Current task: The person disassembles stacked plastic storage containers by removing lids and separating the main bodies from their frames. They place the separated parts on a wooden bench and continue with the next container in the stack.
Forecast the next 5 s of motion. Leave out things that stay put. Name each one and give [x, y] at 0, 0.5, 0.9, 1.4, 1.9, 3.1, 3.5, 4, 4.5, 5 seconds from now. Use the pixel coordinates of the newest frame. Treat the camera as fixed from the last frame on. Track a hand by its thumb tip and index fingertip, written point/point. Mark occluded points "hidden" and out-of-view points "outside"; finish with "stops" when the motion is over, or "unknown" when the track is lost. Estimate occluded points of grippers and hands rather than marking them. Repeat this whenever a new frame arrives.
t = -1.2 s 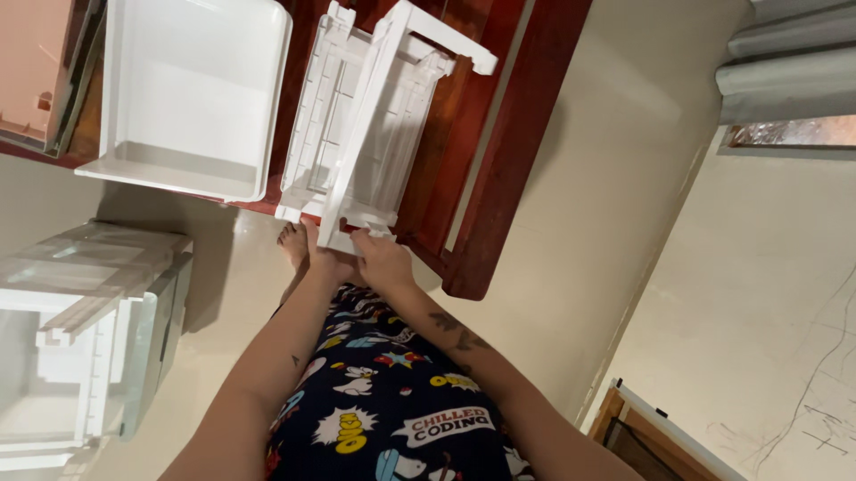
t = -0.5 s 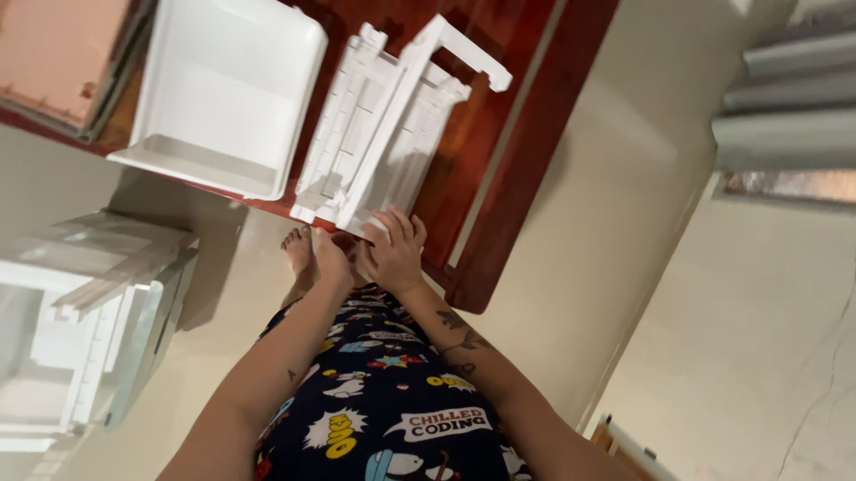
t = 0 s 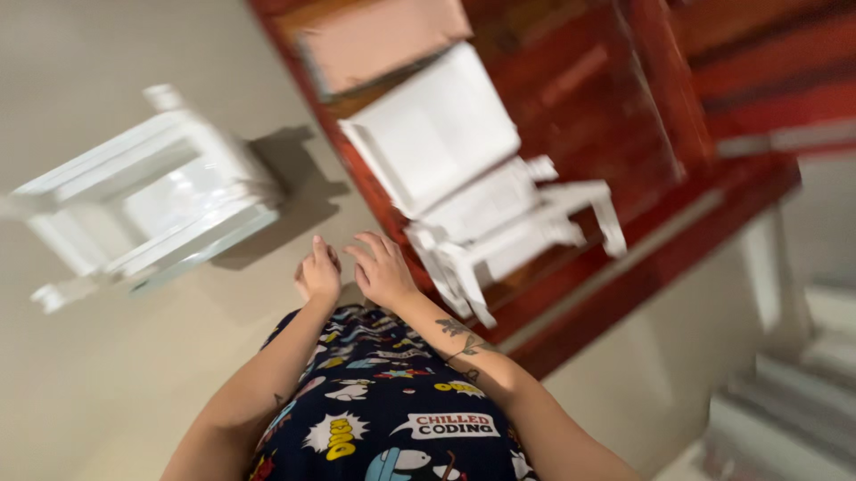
white plastic frame with four legs: [114, 200] [114, 200] [114, 200] [114, 200] [143, 175] [152, 162] [143, 161] [119, 141] [103, 137] [92, 164]
left hand: [317, 237]/[335, 261] [193, 259]/[199, 266] [202, 265]/[198, 261] [272, 216]/[270, 209] [295, 162]/[276, 162] [278, 129]/[282, 138] [270, 122]/[274, 136] [265, 110]/[265, 124] [264, 123]/[272, 135] [153, 188]/[140, 186]
right hand: [358, 266]/[350, 249] [284, 206]/[295, 173] [294, 201]/[308, 177] [351, 166]/[356, 167] [312, 166]/[307, 169] [302, 148]/[298, 148] [296, 149]/[292, 145] [302, 143]/[300, 153] [307, 129]/[303, 123] [209, 225]/[201, 206]

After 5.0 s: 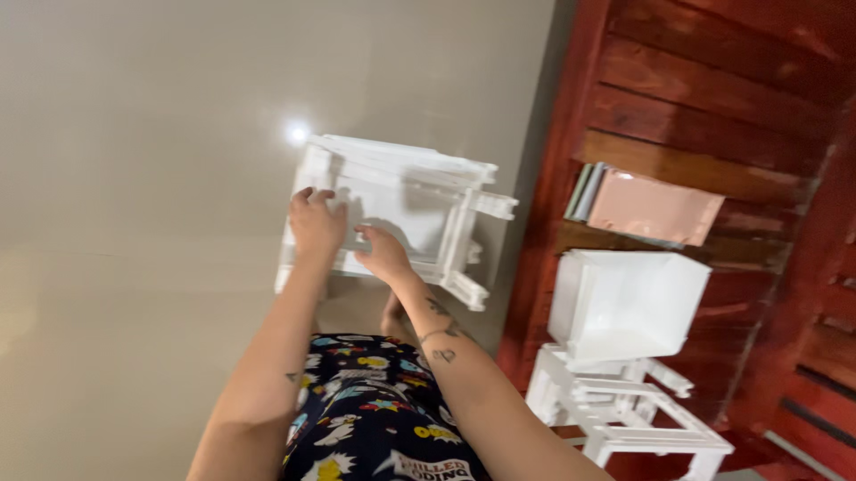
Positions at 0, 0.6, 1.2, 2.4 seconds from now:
white plastic frame with four legs: [388, 224] [413, 235] [509, 342] [537, 453]
left hand: [343, 204]/[330, 192] [335, 233]/[320, 217] [414, 342]/[414, 328] [465, 451]/[472, 453]
right hand: [356, 255]/[357, 230] [401, 286]/[392, 269] [490, 413]/[527, 400] outside

